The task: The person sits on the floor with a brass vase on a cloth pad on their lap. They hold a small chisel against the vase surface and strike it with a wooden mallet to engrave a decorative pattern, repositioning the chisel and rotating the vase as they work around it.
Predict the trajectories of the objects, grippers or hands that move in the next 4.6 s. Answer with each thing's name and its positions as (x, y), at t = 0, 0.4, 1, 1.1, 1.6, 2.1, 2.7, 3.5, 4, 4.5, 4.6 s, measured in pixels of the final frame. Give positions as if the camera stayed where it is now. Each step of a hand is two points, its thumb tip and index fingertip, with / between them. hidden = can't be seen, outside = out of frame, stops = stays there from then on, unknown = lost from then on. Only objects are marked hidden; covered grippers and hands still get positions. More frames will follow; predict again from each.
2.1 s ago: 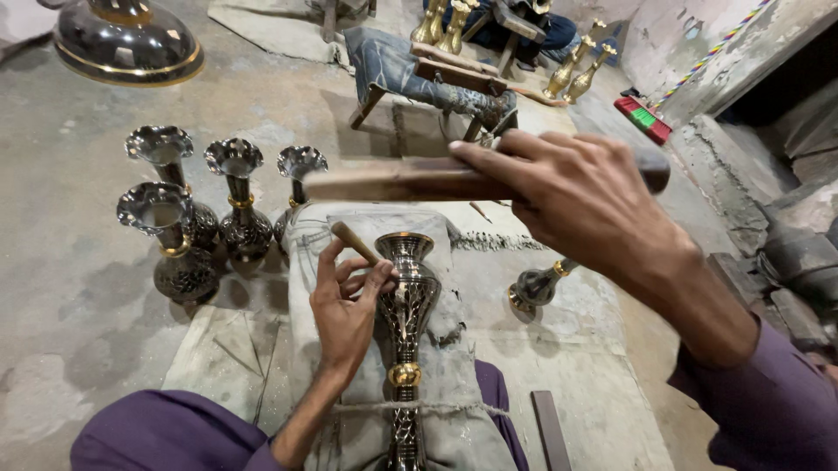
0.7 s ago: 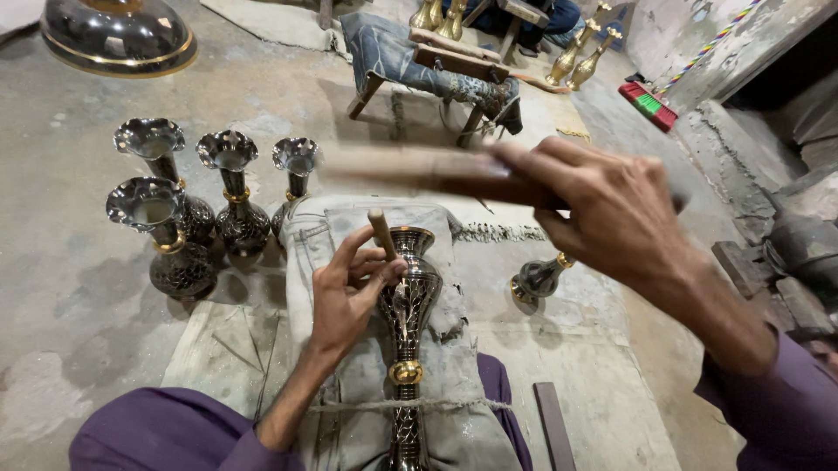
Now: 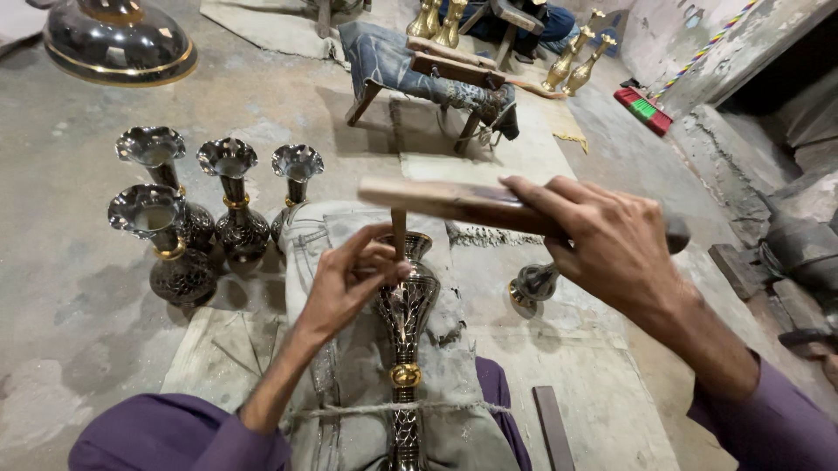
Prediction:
wooden mallet stick: (517, 212) (549, 269) (547, 244) (547, 239) (548, 202) (482, 156) (463, 172) (394, 137) (396, 146) (427, 136) (473, 154)
small chisel: (399, 238) (428, 252) (432, 260) (428, 254) (392, 240) (368, 243) (360, 257) (346, 256) (350, 253) stops
left hand: (401, 267)/(402, 230) (411, 276)/(435, 235) (413, 282)/(440, 248) (409, 277)/(430, 240) (389, 268)/(389, 226) (386, 267)/(367, 235) (382, 279)/(358, 249) (371, 269)/(338, 245) (373, 269)/(348, 245) (374, 276)/(354, 238) (374, 277)/(356, 242)
right hand: (551, 230)/(514, 182) (556, 276)/(533, 238) (565, 270)/(572, 224) (560, 265)/(552, 220) (552, 211)/(517, 165) (507, 168)/(445, 143) (467, 154)/(409, 141) (454, 138)/(384, 115) (451, 137)/(394, 128) (483, 152)/(418, 108) (472, 146)/(410, 128)

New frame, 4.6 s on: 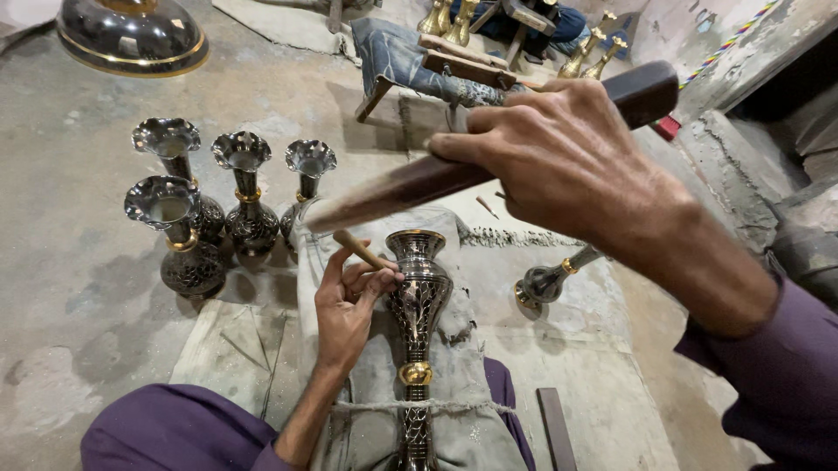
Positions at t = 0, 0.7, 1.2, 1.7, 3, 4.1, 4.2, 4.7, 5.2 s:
wooden mallet stick: (491, 154) (527, 301) (382, 449) outside (519, 334) (501, 278) (501, 278) (438, 223) (430, 239)
small chisel: (365, 254) (234, 350) (318, 370) (328, 364) (441, 304) (429, 293) (426, 294) (387, 290) (371, 293)
dark engraved brass vase: (416, 341) (416, 341) (387, 345) (391, 342) (412, 349) stops
left hand: (384, 275)/(367, 240) (262, 359)/(222, 339) (349, 375)/(317, 351) (350, 375)/(323, 346) (419, 322)/(445, 294) (414, 316)/(427, 279) (411, 314)/(422, 280) (393, 310)/(387, 274) (385, 314)/(371, 279)
right hand: (490, 147)/(429, 127) (532, 355)/(537, 299) (418, 458)/(414, 439) outside/(394, 459) (515, 381)/(538, 356) (547, 326)/(547, 298) (534, 322)/(537, 294) (521, 279)/(508, 249) (531, 282)/(513, 256)

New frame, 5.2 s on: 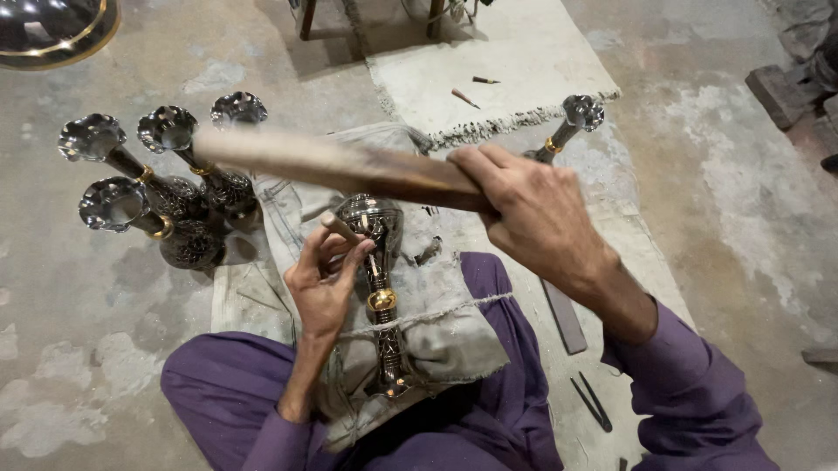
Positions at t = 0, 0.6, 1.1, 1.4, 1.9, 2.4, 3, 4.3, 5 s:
wooden mallet stick: (373, 170) (444, 201) (435, 208) (443, 199) (470, 210) (442, 186) (367, 169) (415, 159) (455, 192)
small chisel: (344, 232) (379, 222) (379, 227) (390, 225) (413, 232) (383, 227) (344, 230) (370, 225) (389, 221)
left hand: (364, 246)/(340, 219) (375, 244)/(370, 211) (374, 245)/(377, 211) (382, 246)/(386, 212) (396, 256)/(413, 226) (375, 246)/(374, 211) (364, 246)/(339, 220) (372, 248)/(362, 216) (380, 245)/(386, 211)
right hand: (485, 186)/(461, 166) (497, 230)/(484, 197) (503, 225)/(486, 197) (500, 227)/(495, 206) (506, 250)/(506, 226) (500, 214)/(489, 177) (451, 180)/(419, 149) (475, 205)/(463, 183) (489, 227)/(481, 198)

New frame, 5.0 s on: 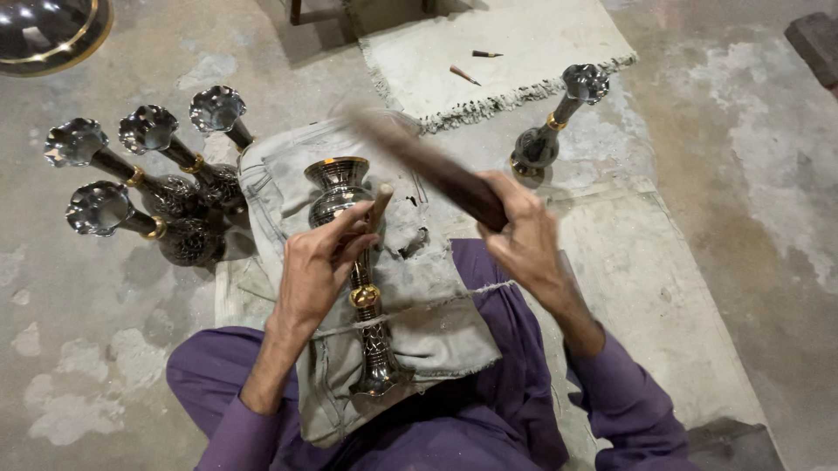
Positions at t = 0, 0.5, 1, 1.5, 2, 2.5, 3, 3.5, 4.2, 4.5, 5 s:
wooden mallet stick: (445, 178) (503, 216) (483, 254) (372, 367) (406, 350) (475, 230) (432, 206) (405, 180) (435, 174) (430, 166) (419, 162)
small chisel: (377, 212) (407, 231) (362, 224) (335, 287) (315, 273) (329, 225) (333, 222) (337, 222) (354, 214) stops
left hand: (369, 237)/(373, 202) (385, 252)/(406, 218) (356, 249)/(360, 216) (362, 299)/(333, 283) (329, 290)/(298, 265) (348, 241)/(321, 210) (353, 240)/(325, 209) (356, 240)/(329, 212) (370, 240)/(352, 209) (367, 236)/(350, 203) (369, 239)/(356, 208)
right hand: (483, 213)/(473, 184) (491, 255)/(490, 235) (482, 299)/(486, 277) (431, 381)/(412, 346) (444, 374)/(433, 344) (452, 307)/(461, 289) (472, 240)/(457, 191) (457, 183)/(405, 147) (466, 172)/(416, 141) (489, 189)/(439, 129) (483, 191)/(441, 143)

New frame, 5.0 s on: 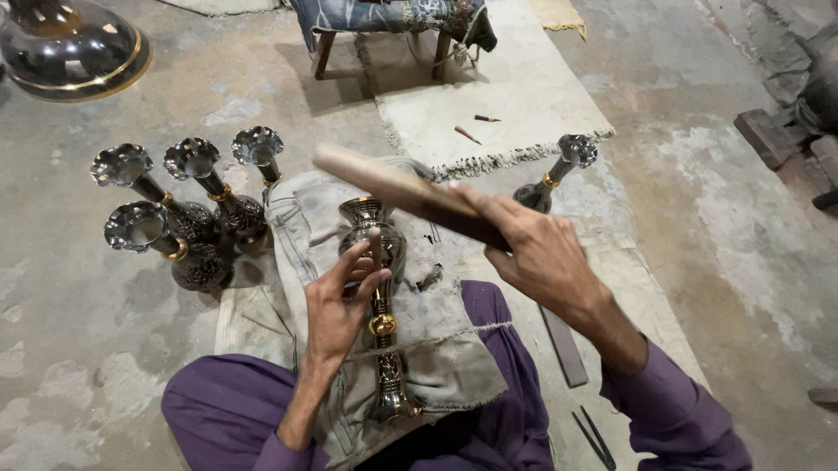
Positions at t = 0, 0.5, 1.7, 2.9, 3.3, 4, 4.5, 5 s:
wooden mallet stick: (439, 205) (465, 216) (515, 250) (481, 220) (406, 181) (474, 231) (478, 216) (510, 245)
small chisel: (376, 249) (388, 245) (374, 245) (386, 249) (360, 251) (388, 250) (398, 255) (415, 269)
left hand: (382, 273)/(373, 243) (385, 273)/(381, 240) (379, 271)/(374, 235) (387, 272)/(383, 238) (376, 275)/(354, 247) (385, 276)/(383, 241) (385, 280)/(392, 243) (399, 292)/(413, 259)
right hand: (493, 235)/(460, 191) (502, 246)/(477, 196) (499, 312)/(510, 258) (507, 226)/(477, 198) (459, 199)/(419, 162) (497, 243)/(471, 203) (506, 258)/(494, 219) (506, 280)/(504, 262)

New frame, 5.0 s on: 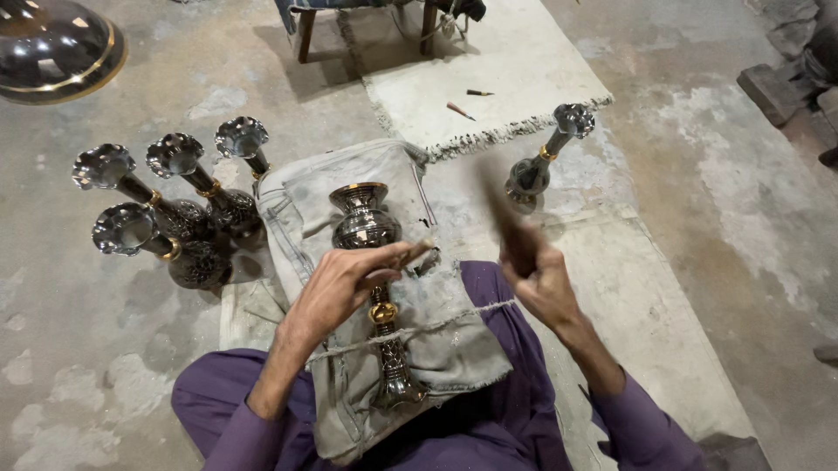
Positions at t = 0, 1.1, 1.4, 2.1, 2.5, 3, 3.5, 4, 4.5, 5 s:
wooden mallet stick: (508, 222) (441, 188) (426, 191) (479, 211) (499, 207) (442, 330) (392, 390) (514, 311) (480, 222) (461, 209)
small chisel: (412, 254) (349, 251) (354, 246) (394, 241) (402, 240) (305, 298) (336, 311) (317, 276) (335, 253) (348, 259)
left hand: (398, 278)/(409, 244) (364, 265)/(342, 238) (373, 263)/(352, 235) (383, 269)/(386, 230) (383, 270)/(393, 233) (327, 305)/(305, 288) (357, 317)/(327, 302) (335, 287)/(307, 267) (359, 265)/(329, 244) (371, 267)/(344, 251)
right hand: (506, 258)/(503, 241) (468, 178)/(426, 161) (469, 191)/(422, 163) (486, 230)/(485, 199) (505, 242)/(492, 212) (456, 369)/(442, 340) (437, 397)/(414, 366) (468, 345)/(481, 333) (487, 282)/(494, 239) (487, 214)/(442, 190)

